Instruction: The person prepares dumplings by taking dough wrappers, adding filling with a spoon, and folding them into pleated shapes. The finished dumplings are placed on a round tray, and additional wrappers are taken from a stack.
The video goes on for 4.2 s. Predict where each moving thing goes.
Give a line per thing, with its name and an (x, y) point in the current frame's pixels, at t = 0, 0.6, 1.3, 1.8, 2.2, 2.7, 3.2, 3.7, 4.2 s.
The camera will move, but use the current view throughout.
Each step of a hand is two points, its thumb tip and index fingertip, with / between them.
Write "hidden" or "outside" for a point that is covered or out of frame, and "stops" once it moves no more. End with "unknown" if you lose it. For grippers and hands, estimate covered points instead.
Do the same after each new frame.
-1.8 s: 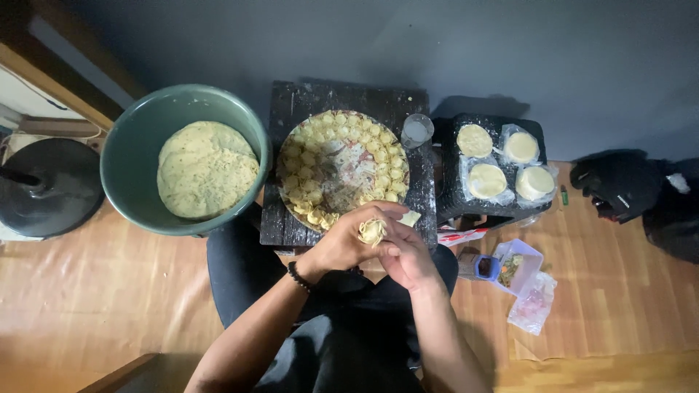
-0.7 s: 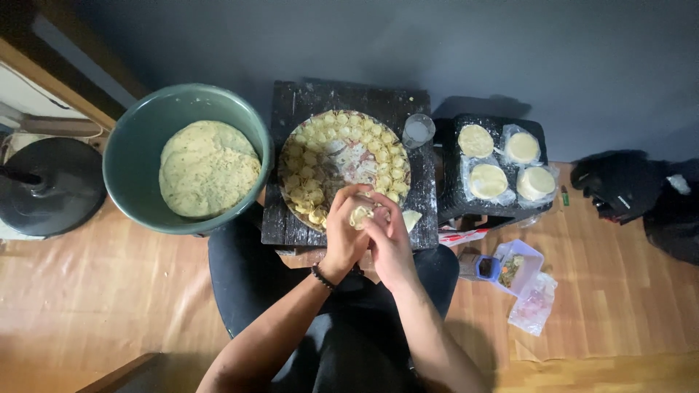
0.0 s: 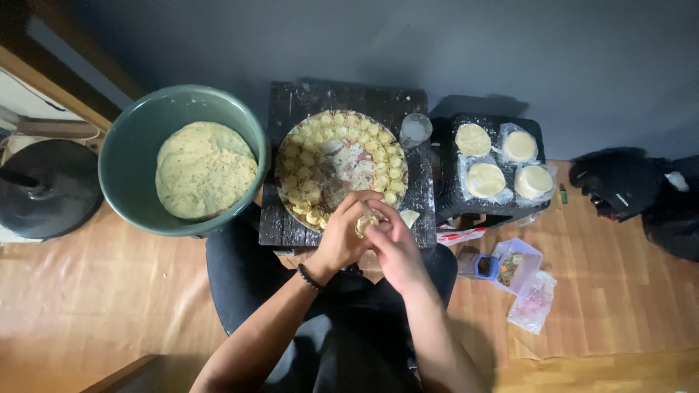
pleated dumpling: (366, 224) (355, 211) (363, 219) (361, 222) (356, 237) (354, 236) (348, 206) hidden hidden
left hand: (390, 229)/(376, 219) (380, 214)/(373, 206) (391, 229)/(380, 216) (379, 218)/(369, 216) (370, 243)/(360, 235) (361, 259)/(356, 224) (326, 239)/(326, 228) (350, 200)/(349, 198) (348, 201)/(346, 203)
right hand: (368, 226)/(369, 202) (377, 210)/(372, 207) (390, 207)/(370, 208) (356, 222)/(366, 198) (353, 242)/(358, 217) (345, 245)/(347, 226) (347, 208)/(340, 206) (360, 185)/(353, 184) (379, 194)/(371, 191)

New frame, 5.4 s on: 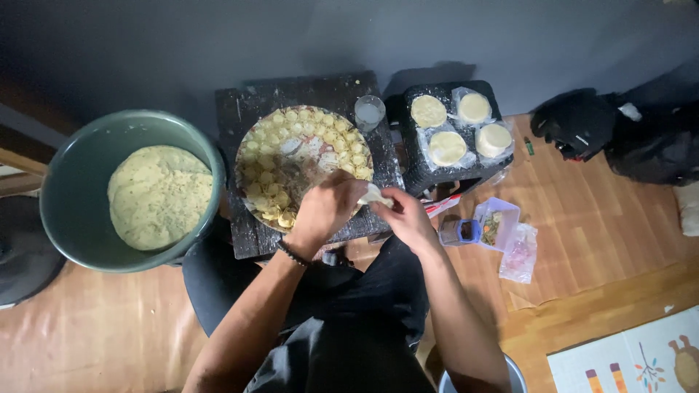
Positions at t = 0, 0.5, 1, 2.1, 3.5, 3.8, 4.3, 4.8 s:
thin creased dough wrapper: (374, 195) (377, 197) (373, 207) (372, 213) (375, 204) stops
left hand: (365, 191)/(368, 190) (360, 191)/(363, 184) (372, 202)/(368, 201) (370, 213)/(367, 199) (370, 239)/(368, 229) (384, 243)/(390, 215) (382, 231)/(386, 203) (393, 241)/(396, 209)
right hand: (370, 206)/(376, 196) (394, 185)/(396, 183) (384, 202)/(385, 180) (391, 197)/(393, 177) (410, 171)/(412, 164) (438, 121)/(442, 124) (425, 116)/(449, 114) (429, 122)/(439, 116)

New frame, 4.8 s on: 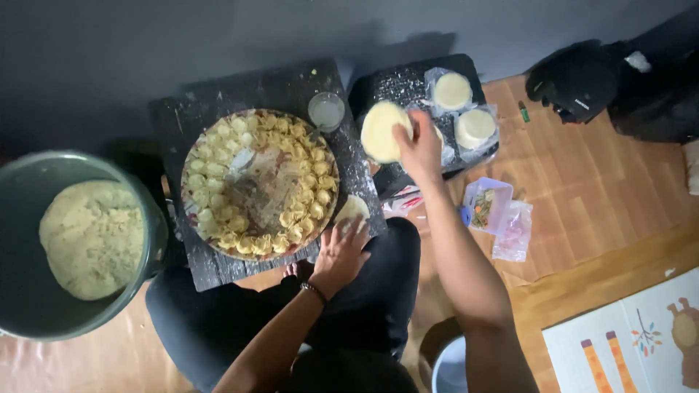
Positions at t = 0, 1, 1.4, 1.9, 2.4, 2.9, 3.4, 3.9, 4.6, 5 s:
stack of round dough wrappers: (386, 131) (366, 208) (368, 209) (357, 216) stops
round dough wrapper: hidden hidden hidden hidden hidden hidden hidden hidden (383, 189) (373, 223)
left hand: (368, 257)/(368, 223) (344, 252)/(344, 231) (342, 253)/(340, 235) (341, 259)/(343, 241) (348, 264)/(348, 235) (342, 262)/(344, 236) (338, 262)/(340, 238) (339, 262)/(343, 233) (340, 259)/(350, 233) (342, 214)/(351, 196)
right hand: (393, 126)/(407, 115) (379, 194)/(382, 189) (381, 195)/(384, 189) (371, 214)/(372, 205) (359, 207)/(355, 198) (354, 201)/(360, 202) (344, 221)/(350, 224) (351, 216)/(353, 214) (398, 178)/(397, 178) (365, 194)/(363, 189)

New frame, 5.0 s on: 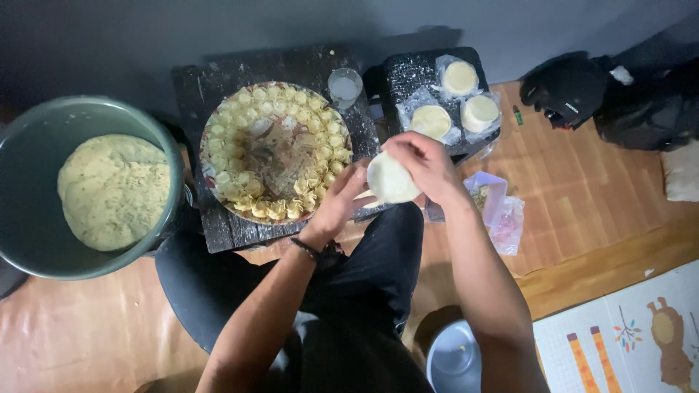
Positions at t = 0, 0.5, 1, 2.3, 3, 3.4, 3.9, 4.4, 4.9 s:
round dough wrapper: (392, 178) (363, 186) (343, 185) (70, 199) (58, 195) (48, 194) (34, 193) (198, 189) (264, 192)
small dab of filling: hidden hidden hidden hidden hidden hidden (142, 141) (266, 170) (348, 185)
left hand: (365, 167)/(369, 158) (349, 188)/(348, 176) (340, 197)/(331, 179) outside/(50, 165) outside/(35, 162) outside/(30, 164) outside/(8, 171) (210, 186)/(196, 168) (262, 180)/(261, 172)
right hand: (389, 145)/(386, 144) (382, 168)/(380, 143) (368, 166)/(366, 146) (175, 173)/(176, 166) (138, 171)/(140, 166) (138, 170)/(141, 171) (125, 157)/(126, 144) (244, 172)/(245, 170) (333, 185)/(328, 178)

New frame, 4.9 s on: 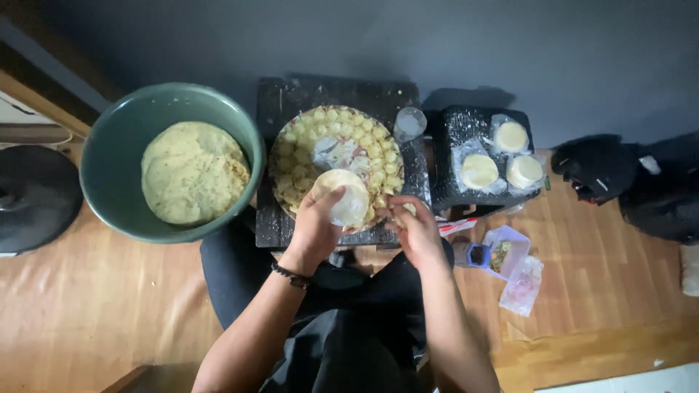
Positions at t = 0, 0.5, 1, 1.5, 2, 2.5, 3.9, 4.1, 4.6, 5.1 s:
round dough wrapper: (341, 198) (343, 218) (345, 212) (332, 209) (226, 202) (223, 203) (352, 200) (356, 203) stops
small dab of filling: (407, 209) (406, 209) (405, 209) (389, 201) (272, 168) (253, 169) stops
small pale lump of filling: hidden hidden hidden hidden hidden hidden (418, 203) (414, 211) (408, 207) (381, 205)
left hand: (344, 187)/(342, 180) (335, 200)/(339, 203) (334, 193)/(340, 196) (319, 186)/(326, 189) (191, 190)/(206, 187) (193, 185)/(211, 179) (325, 173)/(351, 176) (326, 174)/(361, 172) (330, 178)/(356, 178) (364, 196)/(368, 191)
right hand: (394, 206)/(390, 198) (424, 205)/(420, 206) (400, 201)/(401, 187) (382, 202)/(382, 187) (259, 170)/(261, 160) (270, 167)/(260, 154) (404, 195)/(398, 196) (418, 192)/(401, 205) (403, 204)/(399, 193) (360, 216)/(368, 195)

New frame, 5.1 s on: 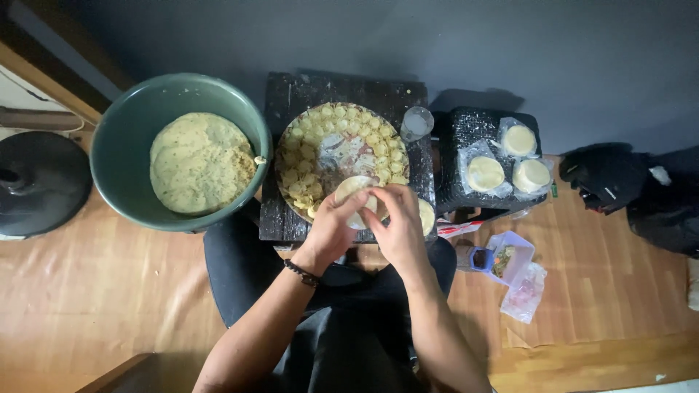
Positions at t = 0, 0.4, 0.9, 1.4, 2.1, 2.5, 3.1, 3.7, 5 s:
round dough wrapper: (356, 201) (358, 202) (357, 200) (360, 207) (352, 205) (344, 198) (373, 202) (371, 203) (362, 186)
small pale lump of filling: (383, 199) (360, 197) hidden hidden (405, 206) (410, 210) (419, 215) stops
metal spoon: hidden hidden hidden hidden hidden hidden (420, 123) (433, 124) (410, 180)
left hand: (367, 191)/(371, 186) (375, 194)/(373, 189) (359, 190)/(360, 185) (365, 202)/(366, 190) (339, 188)/(346, 191) (341, 194)/(342, 187) (360, 191)/(371, 180) (367, 196)/(377, 188) (364, 181)/(366, 165)
right hand: (362, 211)/(371, 190) (374, 212)/(375, 197) (370, 204)/(382, 203) (372, 203)/(378, 198) (405, 205)/(411, 198) (407, 203)/(414, 196) (425, 135)/(424, 131) (454, 139)/(448, 131) (452, 207)/(441, 198)

